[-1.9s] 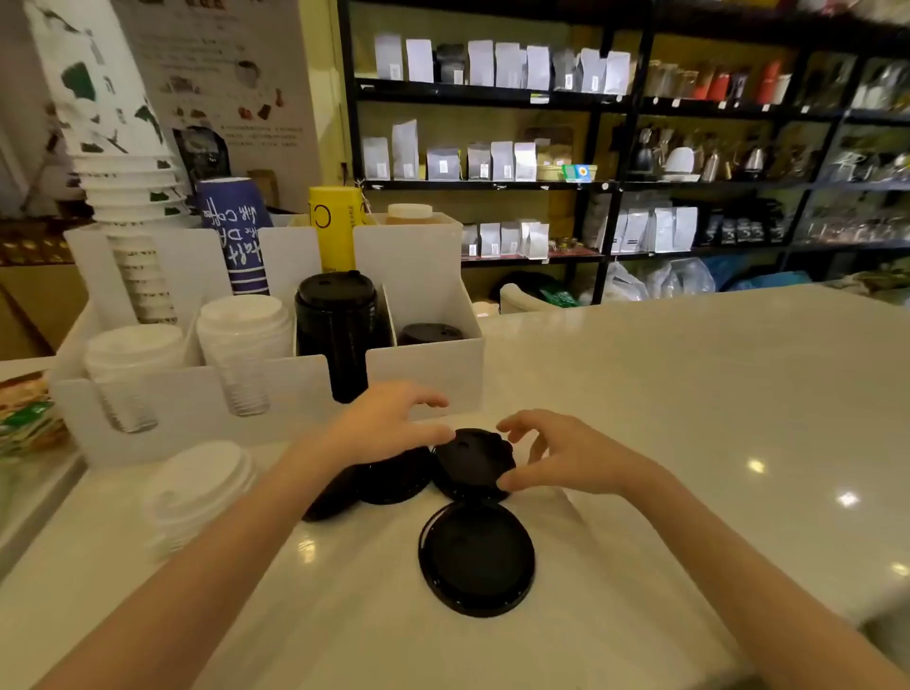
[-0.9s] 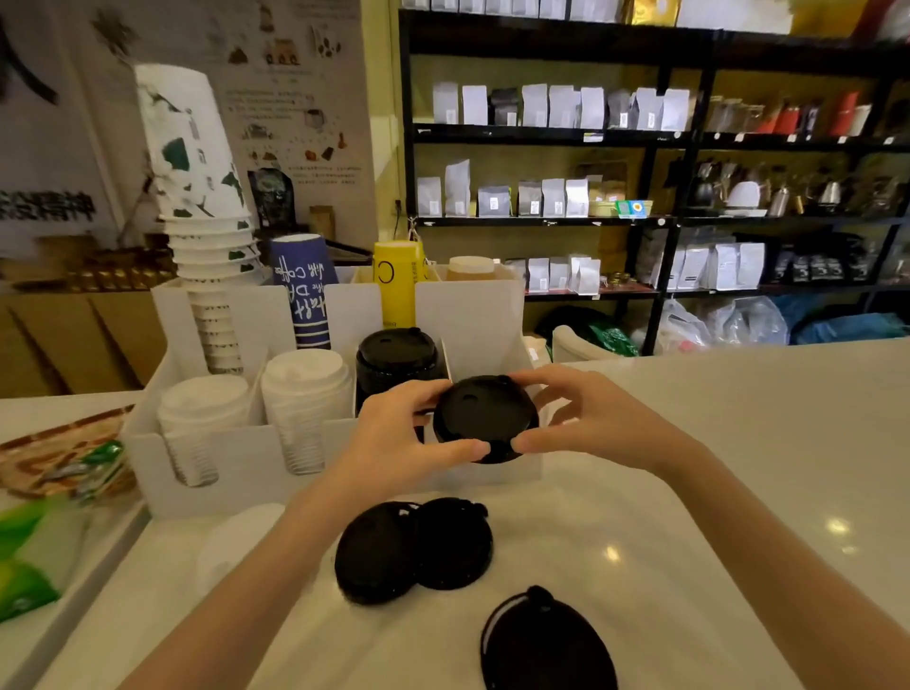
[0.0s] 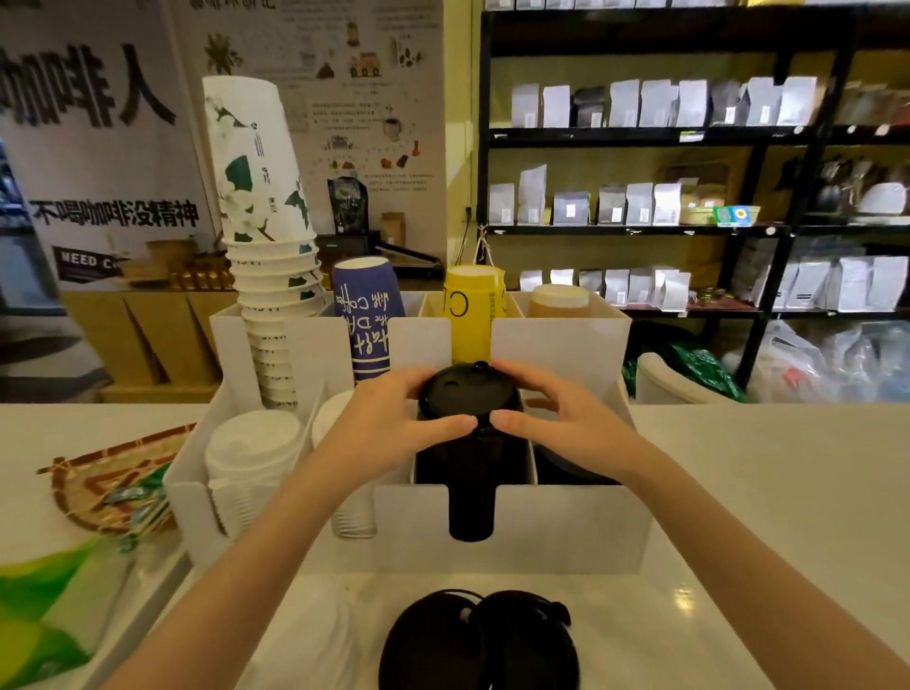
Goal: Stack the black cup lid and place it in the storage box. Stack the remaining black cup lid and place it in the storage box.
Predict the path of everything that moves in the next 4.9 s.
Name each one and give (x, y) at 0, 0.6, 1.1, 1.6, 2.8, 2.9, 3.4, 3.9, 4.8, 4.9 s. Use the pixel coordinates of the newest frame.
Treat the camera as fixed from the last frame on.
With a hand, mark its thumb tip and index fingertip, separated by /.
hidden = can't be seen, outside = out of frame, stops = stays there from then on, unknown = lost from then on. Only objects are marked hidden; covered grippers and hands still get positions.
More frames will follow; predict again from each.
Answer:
black cup lid: (529, 644) (529, 644) (529, 644) (529, 644) (562, 599) (572, 577) (571, 490) (489, 378) (469, 393) (469, 393)
left hand: (477, 412)/(466, 368) (478, 412)/(471, 367) (476, 423)/(462, 384) (461, 503)/(475, 485) outside/(583, 555) (618, 683)/(600, 524) (595, 571)/(571, 437) (516, 430)/(484, 327) (488, 420)/(472, 355) (487, 421)/(468, 355)
right hand: (488, 409)/(483, 356) (487, 416)/(495, 359) (482, 423)/(502, 357) (538, 615)/(526, 580) (573, 655)/(552, 560) (584, 629)/(563, 533) (584, 538)/(566, 438) (510, 407)/(513, 324) (489, 411)/(488, 357) (489, 411)/(488, 358)

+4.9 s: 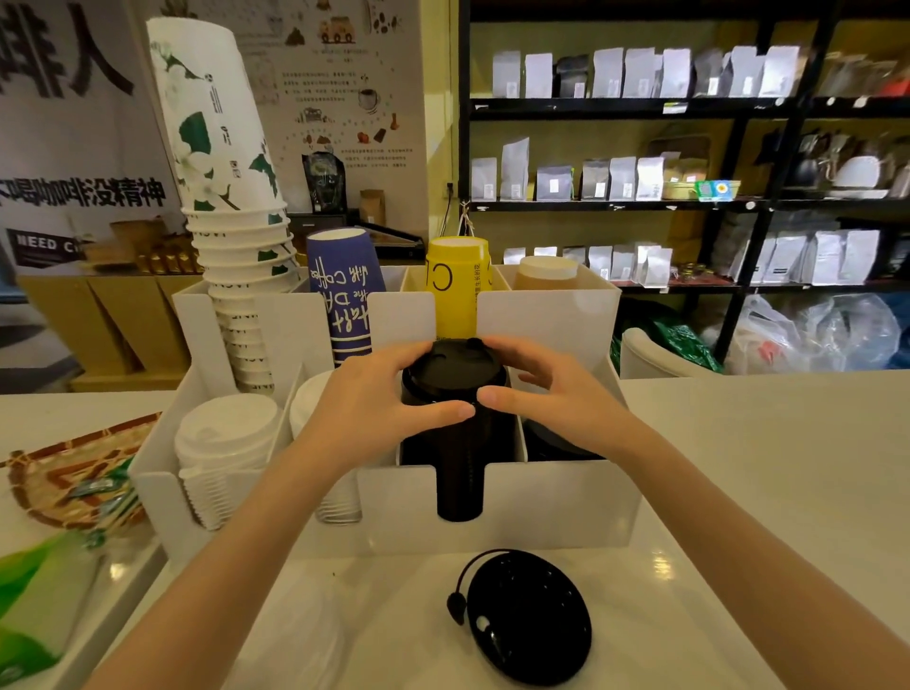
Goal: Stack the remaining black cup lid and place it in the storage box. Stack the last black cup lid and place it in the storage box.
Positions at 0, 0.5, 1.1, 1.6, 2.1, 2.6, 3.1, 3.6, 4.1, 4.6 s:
black cup lid: (529, 616) (529, 616) (529, 616) (527, 619) (527, 498) (525, 459) (473, 376) (448, 335) (451, 362) (455, 365)
left hand: (475, 398)/(453, 330) (470, 405)/(436, 329) (516, 524)/(509, 509) (502, 569)/(499, 552) (508, 505)/(515, 490) (472, 417)/(488, 400) (498, 403)/(452, 326) (475, 358)/(421, 310) (482, 392)/(442, 341) (485, 396)/(449, 341)
right hand: (476, 388)/(474, 333) (495, 400)/(482, 350) (558, 598)/(567, 590) (571, 611)/(558, 599) (567, 570)/(536, 449) (513, 545)/(510, 410) (495, 437)/(497, 333) (494, 327)/(471, 303) (494, 354)/(476, 331) (496, 356)/(478, 338)

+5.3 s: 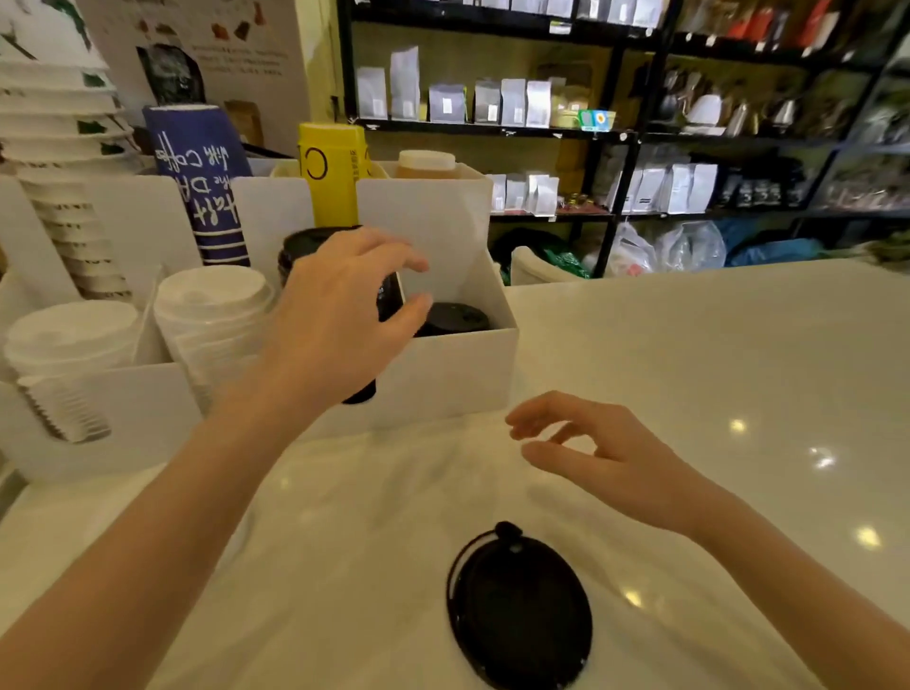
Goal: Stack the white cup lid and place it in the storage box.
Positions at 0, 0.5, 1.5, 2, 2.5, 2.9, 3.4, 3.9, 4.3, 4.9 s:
black cup lid: (519, 612) (538, 664) (476, 386) (379, 218) (316, 183) (325, 208) (334, 230) (331, 239) stops
left hand: (430, 288)/(429, 253) (522, 612)/(543, 510) (489, 436)/(471, 314) (366, 249)/(346, 192) (346, 212)/(326, 163) (339, 244)/(314, 181) (351, 256)/(320, 207) (365, 265)/(305, 217) (366, 274)/(299, 224) (203, 370)/(141, 292)
right hand: (520, 439)/(498, 418) (534, 685)/(527, 527) (471, 440)/(489, 331) (373, 266)/(400, 199) (369, 193)/(348, 177) (368, 235)/(362, 200) (378, 248)/(369, 220) (376, 242)/(364, 223) (379, 234)/(370, 224) (232, 379)/(230, 323)

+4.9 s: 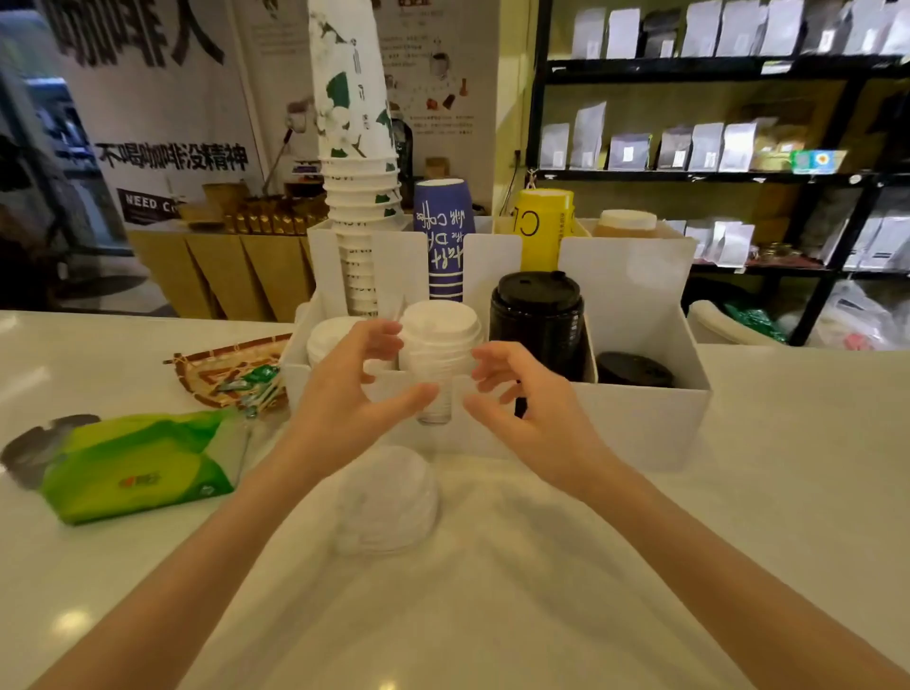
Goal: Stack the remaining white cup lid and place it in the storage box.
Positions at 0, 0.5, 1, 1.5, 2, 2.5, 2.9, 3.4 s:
stack of white cup lids: (384, 498) (393, 490) (390, 479) (349, 360) (351, 297) (350, 321) (349, 329) (353, 331)
left hand: (444, 384)/(409, 320) (402, 560)/(370, 437) (400, 548)/(370, 432) (355, 417)/(328, 307) (350, 339)/(339, 250) (354, 355)/(339, 279) (351, 364)/(340, 292) (356, 363)/(345, 295)
right hand: (459, 394)/(462, 350) (385, 565)/(422, 438) (375, 551)/(404, 446) (348, 412)/(369, 320) (342, 328)/(355, 260) (342, 338)/(360, 291) (342, 343)/(358, 298) (342, 347)/(364, 304)

